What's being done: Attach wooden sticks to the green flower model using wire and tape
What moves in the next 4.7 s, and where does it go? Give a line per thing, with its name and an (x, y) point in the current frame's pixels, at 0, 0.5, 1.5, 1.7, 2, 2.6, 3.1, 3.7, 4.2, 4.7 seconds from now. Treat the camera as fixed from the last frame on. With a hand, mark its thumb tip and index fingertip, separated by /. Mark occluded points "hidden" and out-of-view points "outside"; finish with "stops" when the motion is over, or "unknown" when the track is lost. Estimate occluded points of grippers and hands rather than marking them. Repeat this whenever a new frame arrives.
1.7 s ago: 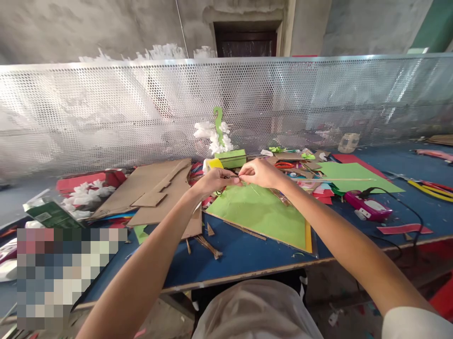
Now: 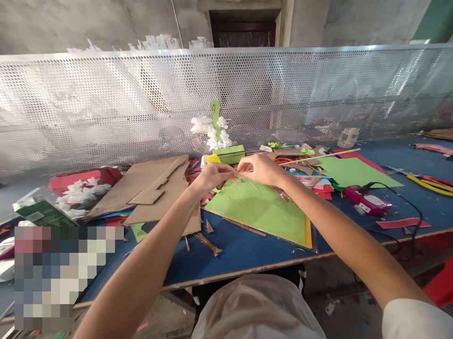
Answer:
thin wooden stick: (299, 161) (298, 166) (297, 171) stops
left hand: (238, 176)/(236, 177) (239, 183)/(238, 174) (240, 177)/(235, 172) (239, 175)/(237, 170) (240, 168)/(238, 162) (241, 168)/(236, 173) (236, 161)/(237, 175) (240, 170)/(239, 175) stops
right hand: (243, 174)/(237, 174) (242, 171)/(237, 171) (238, 168)/(238, 170) (242, 163)/(242, 166) (240, 166)/(240, 169) stops

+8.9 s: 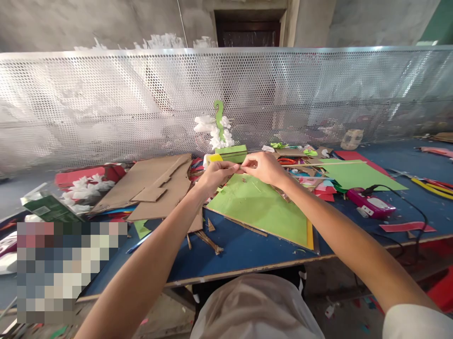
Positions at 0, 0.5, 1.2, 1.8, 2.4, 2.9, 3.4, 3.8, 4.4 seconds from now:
thin wooden stick: (302, 166) (303, 165) (297, 158) (295, 154) (292, 149) (297, 144) (249, 171) (259, 125) (284, 151)
black wire: (239, 168) (239, 170) (239, 171) (240, 171) (240, 170) (240, 168) (237, 144) (270, 104) (293, 133)
left hand: (243, 167)/(241, 172) (241, 176)/(241, 172) (243, 179)/(240, 181) (240, 173)/(235, 183) (240, 170)/(236, 185) (242, 170)/(240, 182) (234, 158)/(238, 168) (234, 160)/(231, 154) (232, 180)/(229, 186)
right hand: (243, 169)/(242, 171) (241, 173)/(239, 173) (242, 174)/(242, 177) (247, 171)/(245, 177) (241, 174)/(247, 178) (242, 170)/(244, 171) (248, 129)/(263, 140) (343, 2)/(323, 65) (384, 81)/(377, 89)

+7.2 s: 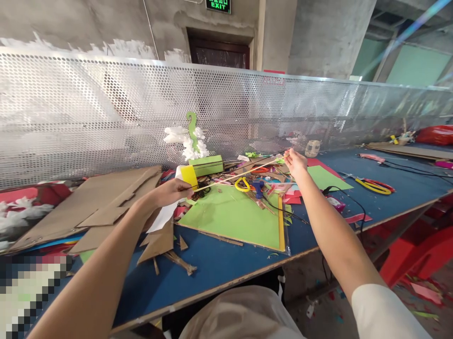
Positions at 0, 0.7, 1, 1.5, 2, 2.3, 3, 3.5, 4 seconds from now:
thin wooden stick: (239, 174) (239, 173) (241, 174) (242, 174) (240, 173) (242, 171) (242, 177) (241, 177) (247, 163)
black wire: (237, 169) (238, 168) (239, 169) (240, 168) (240, 167) (240, 165) (240, 171) (240, 171) (245, 160)
left hand: (195, 193)/(186, 200) (195, 192)/(184, 199) (198, 193)/(189, 199) (198, 193)/(191, 199) (195, 195)/(187, 201) (193, 196)/(187, 201) (192, 196)/(186, 202) (192, 196)/(186, 203) (207, 189)/(201, 197)
right hand: (288, 147)/(290, 151) (281, 151)/(283, 153) (282, 152)/(283, 153) (286, 148)/(287, 151) (285, 146)/(285, 152) (292, 141)/(289, 145) (288, 147)/(290, 151) (286, 152)/(286, 153) (266, 151)/(266, 153)

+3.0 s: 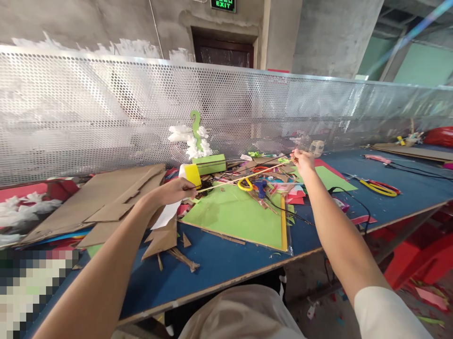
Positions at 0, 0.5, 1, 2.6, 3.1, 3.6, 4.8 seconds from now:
thin wooden stick: (245, 176) (244, 176) (251, 163) (271, 161) (267, 165) (258, 170) (243, 190)
black wire: (243, 170) (243, 171) (248, 160) (224, 147) (220, 153) (221, 165) (197, 169)
left hand: (196, 195)/(189, 200) (195, 195)/(189, 201) (210, 187)/(204, 195) (163, 151)/(172, 156) (158, 153)/(165, 146) (181, 169)/(181, 174) (159, 149)/(163, 155)
right hand: (292, 147)/(293, 151) (290, 152)/(289, 153) (269, 151)/(270, 153) (267, 161)/(274, 151) (275, 161)/(283, 152) (268, 165)/(271, 160) (244, 196)/(244, 197)

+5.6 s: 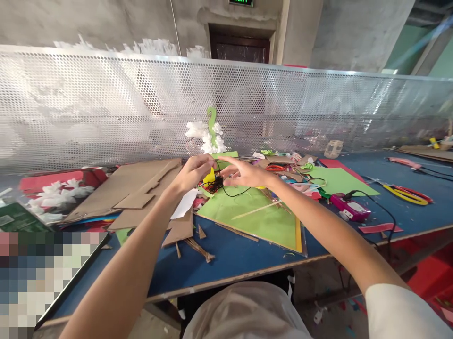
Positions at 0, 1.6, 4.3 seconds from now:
black wire: (218, 182) (225, 175) (230, 190)
left hand: (216, 165)/(213, 170) (194, 185)/(189, 186) (190, 198)/(184, 200)
right hand: (222, 185)/(214, 162) (249, 158)/(252, 165) (269, 167)/(266, 166)

